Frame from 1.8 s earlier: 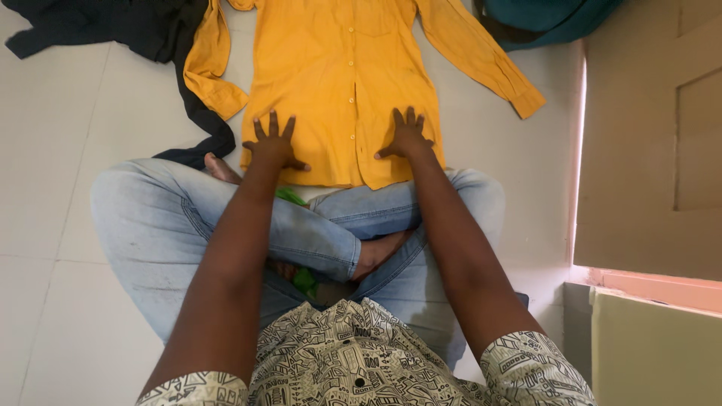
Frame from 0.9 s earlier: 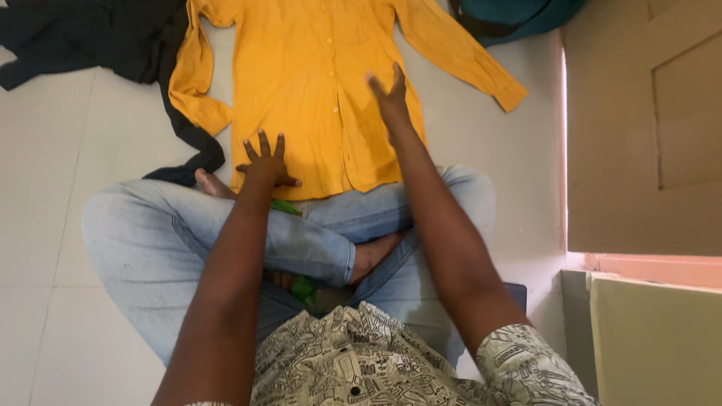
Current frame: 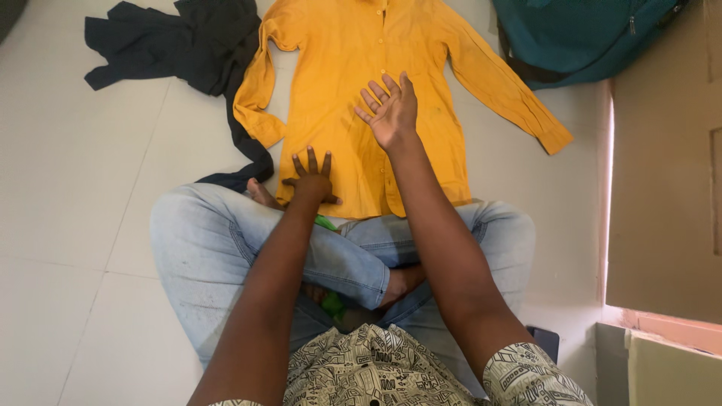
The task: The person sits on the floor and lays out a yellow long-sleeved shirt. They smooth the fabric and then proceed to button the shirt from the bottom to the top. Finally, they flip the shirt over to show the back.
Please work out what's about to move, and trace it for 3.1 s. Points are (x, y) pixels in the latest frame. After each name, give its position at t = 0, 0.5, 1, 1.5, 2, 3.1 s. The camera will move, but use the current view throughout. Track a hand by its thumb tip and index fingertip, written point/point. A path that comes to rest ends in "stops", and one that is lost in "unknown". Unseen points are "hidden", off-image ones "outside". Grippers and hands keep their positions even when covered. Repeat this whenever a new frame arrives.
left hand: (342, 204)/(329, 152) (342, 206)/(329, 154) (342, 206)/(330, 155) (341, 209)/(329, 157) (341, 213)/(328, 161) (382, 166)/(381, 157)
right hand: (405, 74)/(384, 76) (384, 69)/(362, 70) (380, 67)/(360, 65) (317, 96)/(319, 70) (421, 214)/(429, 168) (418, 169)/(423, 159)

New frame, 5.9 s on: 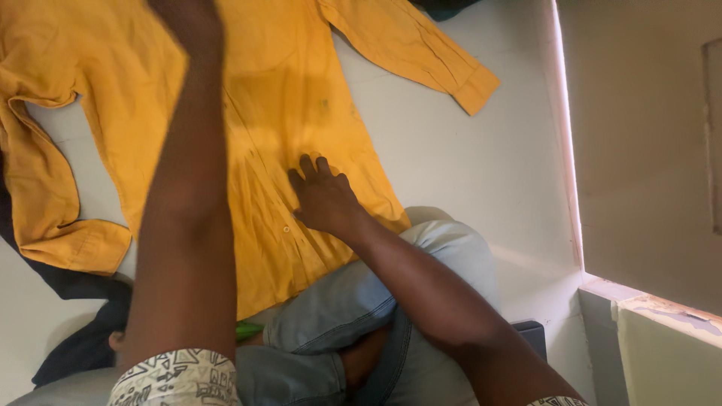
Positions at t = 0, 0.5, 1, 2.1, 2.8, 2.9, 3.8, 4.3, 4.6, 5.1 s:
yellow long-sleeved shirt: (243, 118) (239, 120) (241, 131) (259, 165) (259, 162) (258, 162) (254, 161) (255, 162) (252, 159) (255, 153)
right hand: (294, 217)/(292, 173) (296, 218)/(293, 173) (301, 193)/(301, 163) (380, 225)/(374, 162) (319, 236)/(327, 218) (318, 235)/(326, 215) (323, 214)/(322, 212) (317, 224)/(316, 223) (313, 223)/(310, 224) (311, 231)/(309, 229)

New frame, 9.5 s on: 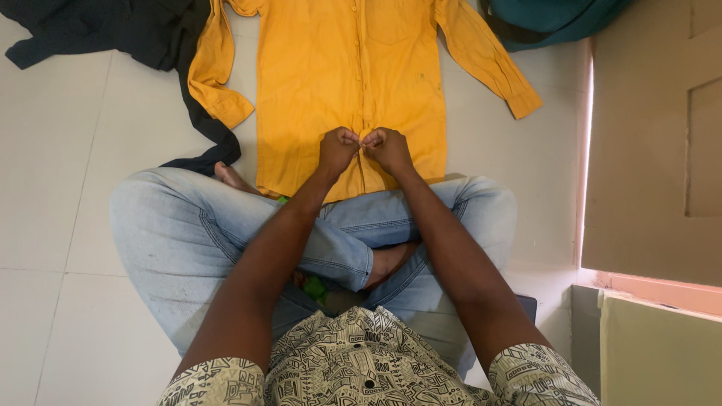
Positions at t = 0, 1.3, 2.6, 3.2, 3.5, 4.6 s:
left hand: (360, 142)/(357, 141) (357, 152)/(351, 147) (360, 141)/(347, 123) (355, 126)/(353, 122) stops
right hand: (366, 149)/(367, 143) (360, 190)/(372, 174) (369, 127)/(370, 124) (362, 130)/(373, 123) (371, 116)/(373, 114) (365, 122)/(371, 116)

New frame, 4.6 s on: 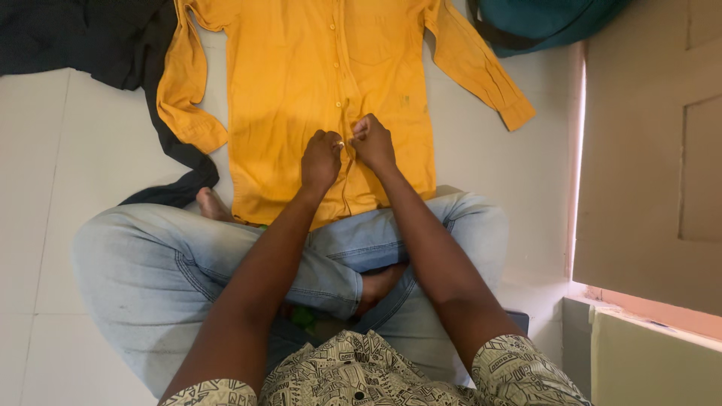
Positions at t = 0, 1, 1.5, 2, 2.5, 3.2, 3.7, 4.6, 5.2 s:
right hand: (351, 141)/(358, 134) (349, 141)/(346, 143) (352, 143)/(352, 135) (349, 140)/(358, 130) (351, 139)/(357, 132) (351, 138)/(356, 133) (349, 142)/(355, 134) (344, 143)/(348, 136) (361, 114)/(369, 84)

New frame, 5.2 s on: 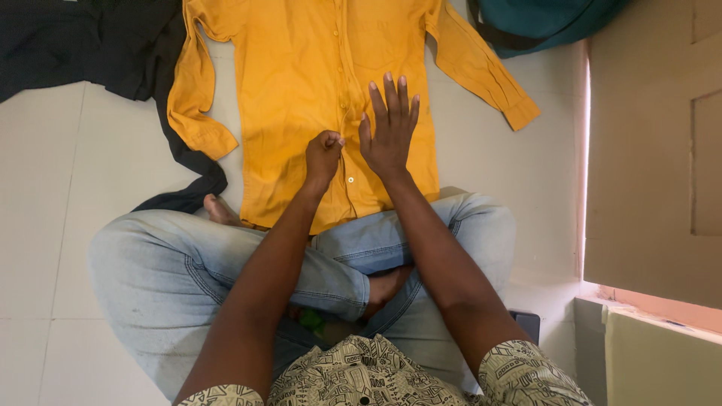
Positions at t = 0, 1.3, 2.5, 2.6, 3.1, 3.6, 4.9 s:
left hand: (343, 139)/(341, 141) (342, 136)/(341, 136) (343, 139)/(341, 137) (344, 139)/(341, 137) (344, 139)/(341, 136) (342, 139)/(342, 136) (361, 186)/(320, 135)
right hand: (366, 115)/(374, 84) (364, 117)/(377, 87) (351, 144)/(350, 137) (350, 144)/(351, 138) (348, 142)/(353, 139) (348, 143)/(354, 139) (368, 163)/(384, 129)

